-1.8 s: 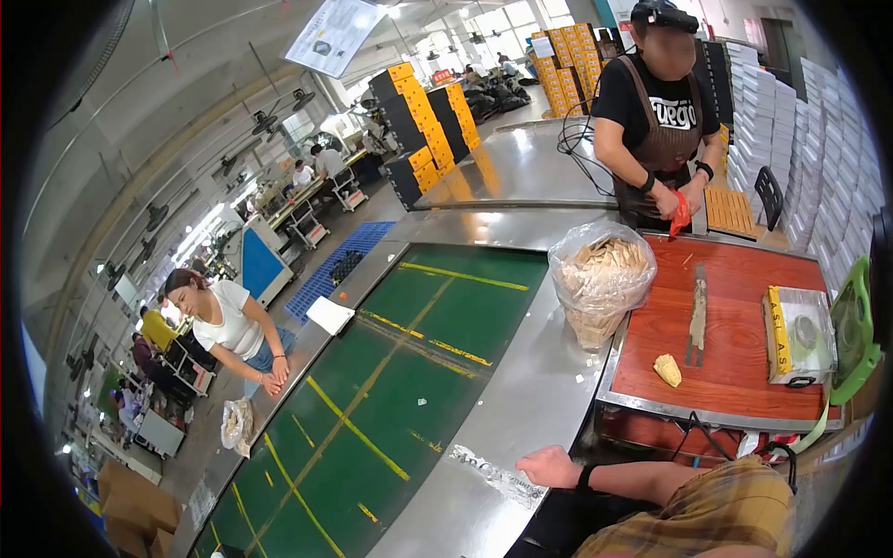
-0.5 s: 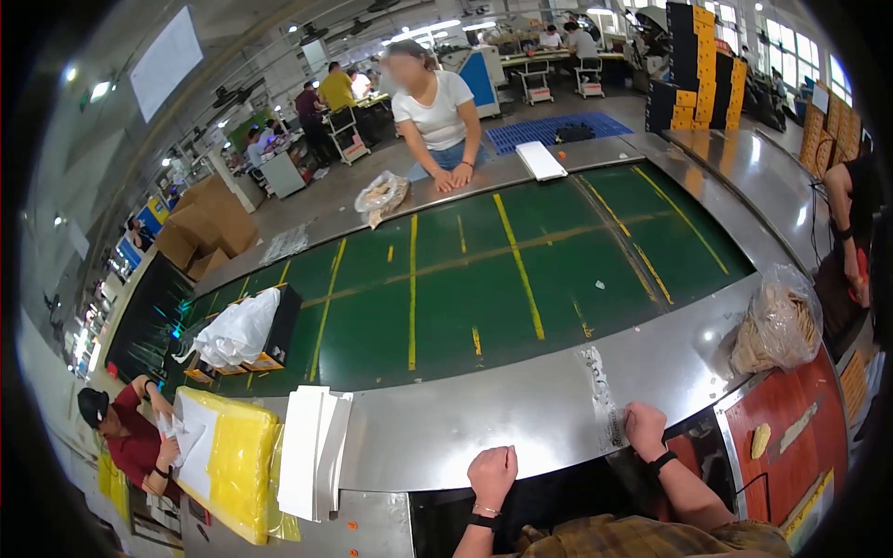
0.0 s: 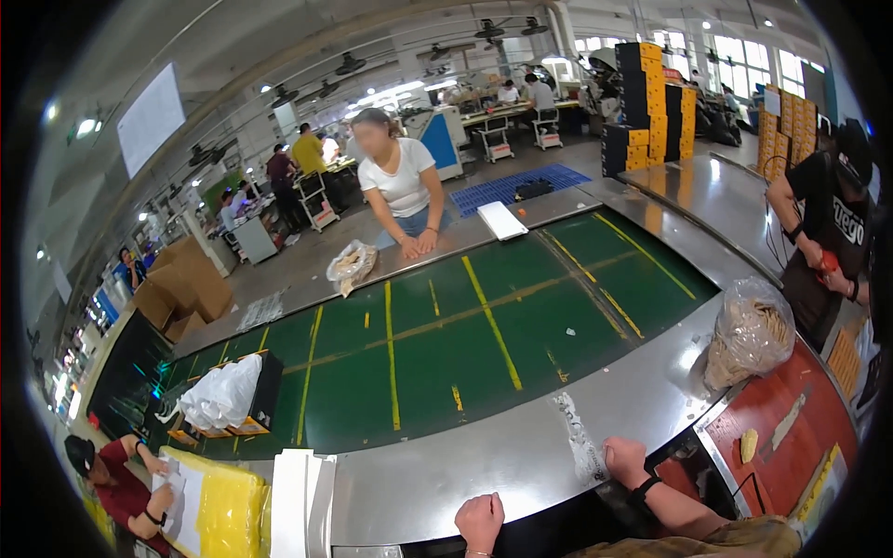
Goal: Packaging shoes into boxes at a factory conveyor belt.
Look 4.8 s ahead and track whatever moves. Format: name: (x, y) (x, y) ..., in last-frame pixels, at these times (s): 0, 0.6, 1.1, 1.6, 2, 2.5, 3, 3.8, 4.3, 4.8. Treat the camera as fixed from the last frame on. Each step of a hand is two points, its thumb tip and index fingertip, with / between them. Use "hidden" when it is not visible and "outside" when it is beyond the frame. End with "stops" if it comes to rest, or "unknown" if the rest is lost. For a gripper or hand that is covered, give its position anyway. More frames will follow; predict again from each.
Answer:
left hand: (496, 496)/(493, 506) (495, 495)/(491, 505) (493, 499)/(488, 509) (460, 500)/(456, 503) (491, 497)/(488, 492) (485, 500)/(483, 492) (491, 495)/(487, 488) (476, 499)/(472, 492) (489, 498)/(485, 491) (488, 497)/(485, 491)

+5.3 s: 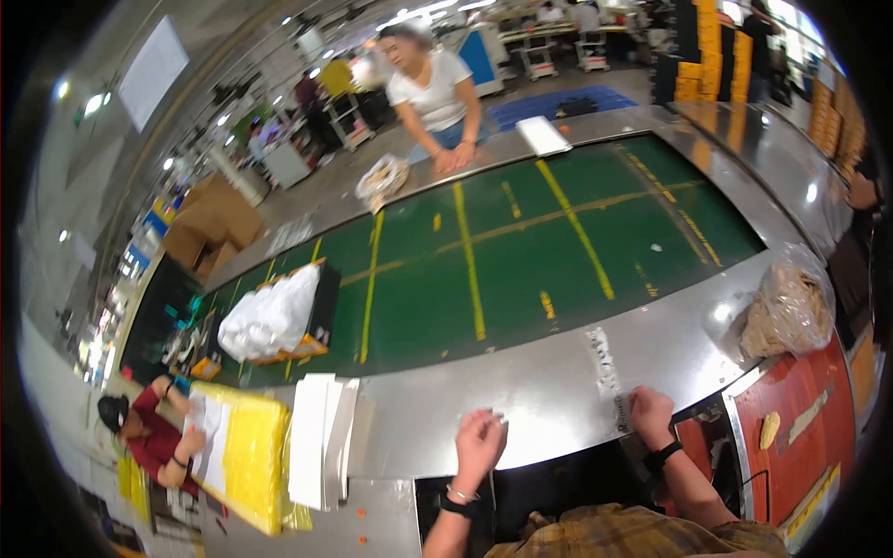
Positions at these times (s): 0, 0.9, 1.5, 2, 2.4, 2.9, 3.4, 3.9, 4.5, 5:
black and orange shoebox: (320, 311) (311, 316) (328, 307) (383, 299) (474, 339) (503, 371) (503, 371) (533, 381) (506, 372) (561, 342)
shoe wrapped in white tissue: (278, 314) (267, 316) (280, 305) (322, 296) (398, 337) (483, 382) (657, 367) (629, 399) stops
shoe wrapped in white tissue: (299, 308) (291, 307) (307, 303) (358, 278) (456, 335) (545, 379) (700, 362) (659, 442) stops
left hand: (498, 424)/(496, 419) (276, 356)/(285, 350) (284, 346)/(292, 340) (348, 317)/(362, 316) (427, 399)/(450, 391) (468, 408)/(462, 387) (624, 428)/(626, 395) (473, 405)/(480, 393) (613, 436)/(630, 368) (460, 371)/(462, 373)
right hand: (640, 397)/(637, 398) (650, 404)/(646, 406) (650, 414)/(646, 415) (637, 401)/(632, 403) (570, 360)/(578, 333) (555, 370)/(569, 347) (707, 366)/(715, 345) (563, 435)/(580, 384) (676, 438)/(624, 305) (752, 306)/(732, 254)

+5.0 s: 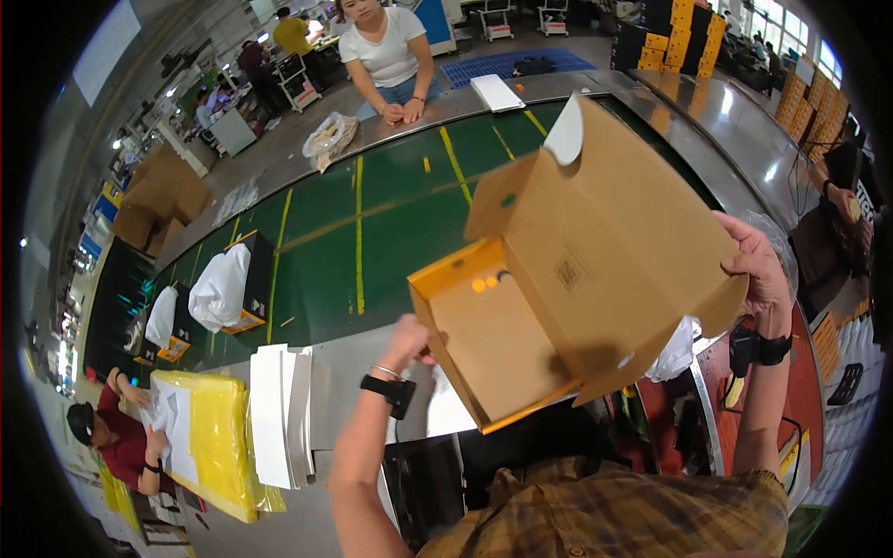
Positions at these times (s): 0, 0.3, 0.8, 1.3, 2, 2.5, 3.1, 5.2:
black and orange shoebox: (544, 293) (456, 185) (472, 210) (504, 326) (471, 343) (463, 350) (464, 335) (464, 335)
shoe wrapped in white tissue: (670, 352) (670, 352) (670, 352) (670, 352) (635, 266) (499, 392) (488, 383) (491, 385)
white cardboard divider sheet: (268, 416) (268, 416) (268, 416) (268, 416) (268, 416) (268, 416) (267, 417) (497, 349)
left hand: (438, 327)/(439, 330) (373, 212)/(369, 201) (372, 220)/(376, 212) (459, 426)/(470, 419) (466, 417)/(474, 415) (489, 432)/(491, 422) (297, 440)/(259, 429) (454, 384)/(459, 380)
right hand: (727, 261)/(707, 215) (692, 230)/(694, 222) (642, 213)/(646, 186) (610, 230)/(608, 206) (648, 283)/(663, 233) (504, 391)/(472, 374) (512, 442)/(490, 382) (520, 422)/(508, 379)

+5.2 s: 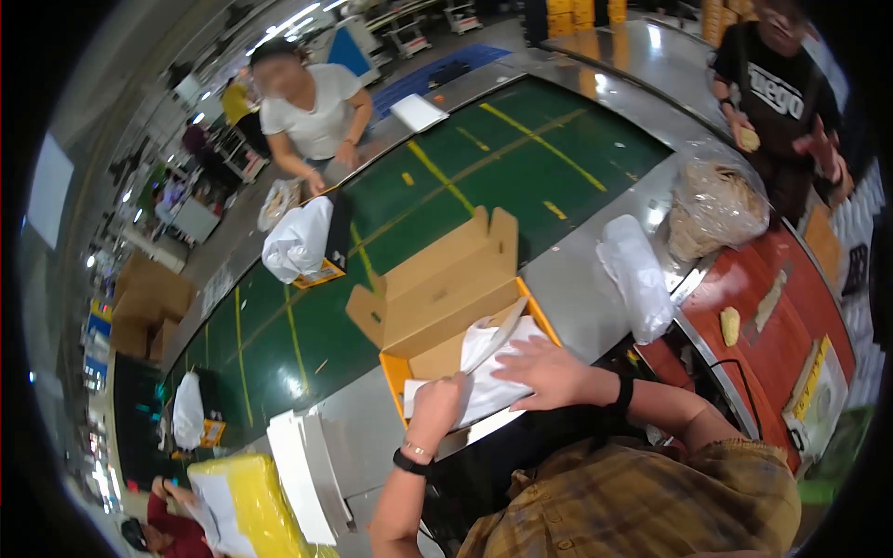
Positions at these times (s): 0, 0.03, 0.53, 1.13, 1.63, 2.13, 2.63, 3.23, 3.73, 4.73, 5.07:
shoe wrapped in white tissue: (636, 278) (636, 278) (629, 275) (490, 245) (453, 327) (454, 348) (453, 351) (441, 356) stops
white cardboard divider sheet: (491, 345) (490, 343) (468, 354) hidden hidden (476, 367) (473, 376) (468, 373) (471, 366) (472, 367) (465, 372)
left hand: (457, 387)/(461, 382) (454, 390)/(457, 383) (450, 388)/(449, 390) (542, 380)/(436, 286) (431, 378)/(447, 333) (426, 380)/(442, 349) (444, 393)/(454, 349) (432, 410)/(425, 389) (437, 421)/(435, 421) (439, 417)/(436, 419) (436, 423)/(433, 426)
right hand: (525, 401)/(500, 366) (531, 391)/(508, 351) (618, 290)/(644, 242) (538, 364)/(544, 261) (488, 379)/(479, 373) (482, 368)/(470, 374) (507, 348)/(506, 348) (514, 337)/(500, 335) (504, 316)/(501, 312) (730, 191)/(729, 186) (717, 197)/(714, 194)

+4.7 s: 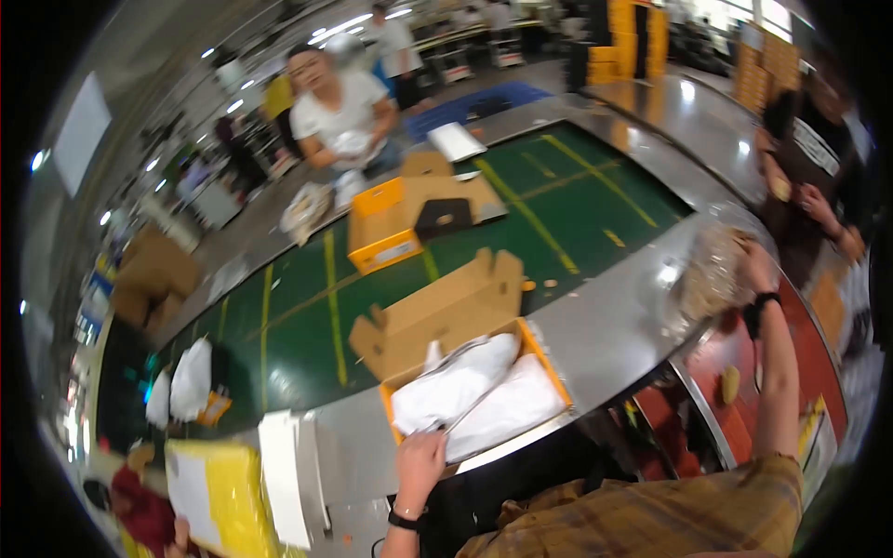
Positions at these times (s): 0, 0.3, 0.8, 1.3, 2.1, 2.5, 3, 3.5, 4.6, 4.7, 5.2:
black and orange shoebox: (463, 365) (463, 365) (463, 365) (463, 365) (463, 365) (463, 365) (463, 365) (435, 357) (448, 369) stops
small brown desiccant packet: hidden hidden hidden (688, 222) (441, 413) stops
left hand: (446, 438)/(443, 439) (441, 443)/(437, 446) (443, 440)/(439, 443) (447, 443)/(442, 448) (440, 442)/(436, 443) (446, 449)/(441, 450) (442, 446)/(436, 450) stops
right hand: (749, 250)/(749, 245) (737, 255)/(733, 252) (736, 252)/(736, 256) (697, 234)/(696, 211) (528, 330)/(521, 319) (520, 343)/(520, 342) (535, 283)/(530, 296) (511, 236)/(482, 255) (459, 188)/(452, 176) (457, 184)/(450, 166) (467, 191)/(461, 181)

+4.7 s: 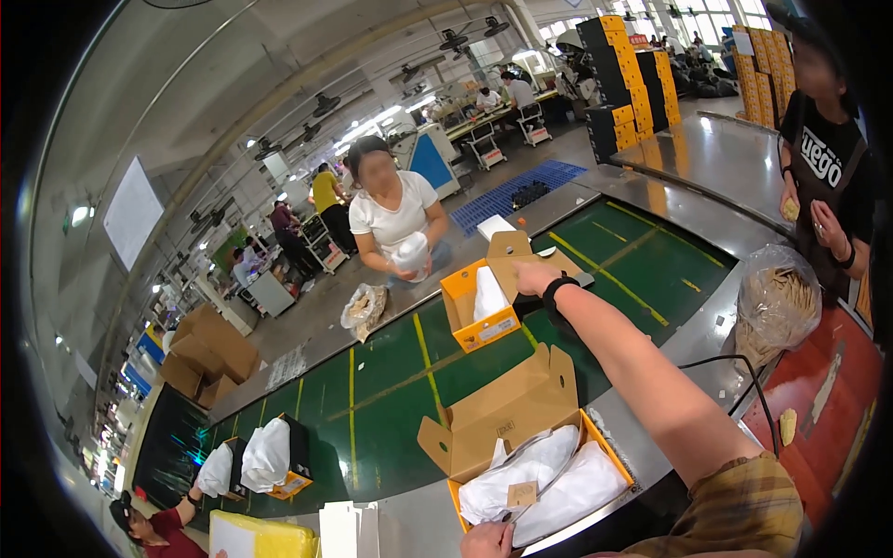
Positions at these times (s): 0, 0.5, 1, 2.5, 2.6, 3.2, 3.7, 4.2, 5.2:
left hand: (515, 527)/(507, 533) (513, 527)/(507, 531) (513, 529)/(509, 533) (514, 526)/(509, 528) (513, 526)/(509, 529) (514, 526)/(509, 529) (512, 529)/(506, 530) (506, 531)/(508, 525) (406, 369)/(407, 331)
right hand: (525, 283)/(516, 265) (534, 287)/(527, 278) (549, 322)/(542, 310) (565, 370)/(560, 389) (564, 370)/(560, 388) (566, 367)/(562, 389) (578, 378)/(577, 374) (586, 429)/(582, 425) (592, 435)/(575, 423)

